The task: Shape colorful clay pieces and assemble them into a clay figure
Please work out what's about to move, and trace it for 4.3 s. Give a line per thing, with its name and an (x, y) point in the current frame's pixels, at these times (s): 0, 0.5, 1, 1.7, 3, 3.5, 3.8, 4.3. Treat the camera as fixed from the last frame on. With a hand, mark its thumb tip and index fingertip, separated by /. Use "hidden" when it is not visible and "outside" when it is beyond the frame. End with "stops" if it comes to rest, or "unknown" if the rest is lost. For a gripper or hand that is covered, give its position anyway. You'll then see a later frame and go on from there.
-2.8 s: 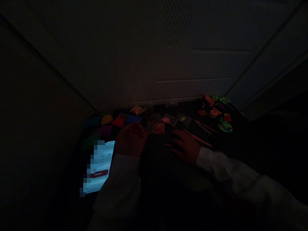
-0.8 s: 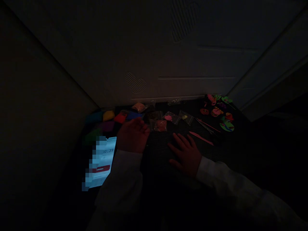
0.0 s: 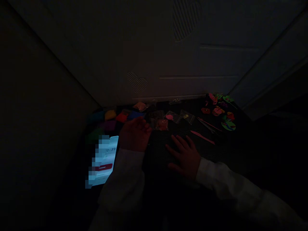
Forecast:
pink plastic sculpting knife: (203, 137) (203, 137) (203, 136) (200, 135) (180, 154) stops
left hand: (135, 120)/(140, 119) (136, 120)/(142, 120) (173, 143)/(176, 141) (171, 151)/(171, 148) (169, 152)/(169, 151) (168, 152)/(168, 150) (168, 151)/(168, 151) (165, 150)/(163, 149)
right hand: (171, 163)/(168, 144) (172, 158)/(171, 141) (209, 144)/(206, 136) (198, 136)/(198, 136) (179, 156)/(178, 156) (178, 156)/(176, 154) (178, 156)/(176, 154) (179, 156)/(178, 154)

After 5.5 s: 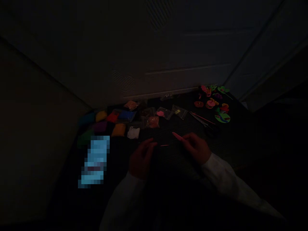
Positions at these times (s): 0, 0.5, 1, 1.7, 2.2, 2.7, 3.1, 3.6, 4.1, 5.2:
pink plastic sculpting knife: (183, 140) (182, 140) (182, 141) (179, 142) (179, 145) (180, 144) (182, 143) (181, 142) (175, 148) (175, 147)
left hand: (154, 146)/(153, 140) (156, 148)/(153, 141) (156, 147)/(153, 141) (151, 140)/(150, 138) (151, 139)/(151, 138) (155, 140)/(155, 139) (152, 142)/(153, 138) (160, 147)/(161, 145) (165, 148)/(165, 147) (164, 148)/(164, 147)
right hand: (183, 141)/(182, 140) (183, 142)/(181, 141) (182, 143)/(180, 141) (183, 143)/(180, 142) (182, 146)/(179, 145) (183, 146)/(180, 145) (183, 146)/(181, 143) (183, 145)/(180, 141) (177, 154)/(174, 151) (177, 152)/(175, 149)

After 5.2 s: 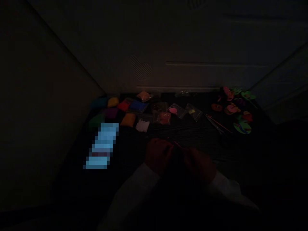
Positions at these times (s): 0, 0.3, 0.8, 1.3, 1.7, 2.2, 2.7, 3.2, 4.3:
pink plastic sculpting knife: (183, 148) (197, 138) (194, 137) (191, 134) stops
left hand: (172, 147)/(172, 146) (171, 146)/(171, 139) (160, 139)/(159, 139) unknown
right hand: (185, 155)/(183, 150) (197, 143)/(194, 136) (196, 141)/(195, 133) unknown

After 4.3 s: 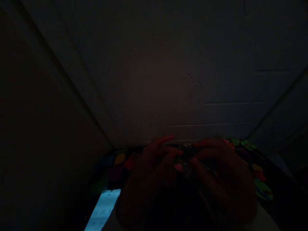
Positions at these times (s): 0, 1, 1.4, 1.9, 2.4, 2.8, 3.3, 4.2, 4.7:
left hand: (173, 154)/(170, 138) (171, 154)/(170, 142) (171, 154)/(171, 144) (169, 149)/(169, 141) (170, 148)/(169, 141) (170, 149)/(171, 142) (169, 149)/(170, 142) (170, 150)/(171, 144) (170, 150)/(172, 145)
right hand: (194, 161)/(196, 158) (201, 162)/(204, 157) (204, 161)/(206, 156) (210, 160)/(211, 158) (210, 160)/(211, 158) (214, 159)/(211, 155) (213, 160)/(212, 152) (215, 159)/(212, 151) (213, 157)/(213, 150)

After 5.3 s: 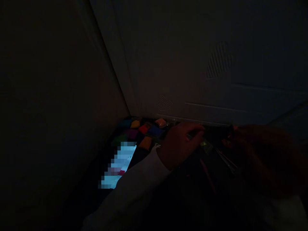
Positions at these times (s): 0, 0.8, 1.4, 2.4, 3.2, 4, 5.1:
left hand: (202, 134)/(206, 131) (179, 168)/(180, 167) (180, 165)/(182, 163) (178, 162)/(179, 159) (180, 163)/(178, 161) (180, 163)/(179, 161) (181, 166)/(181, 164)

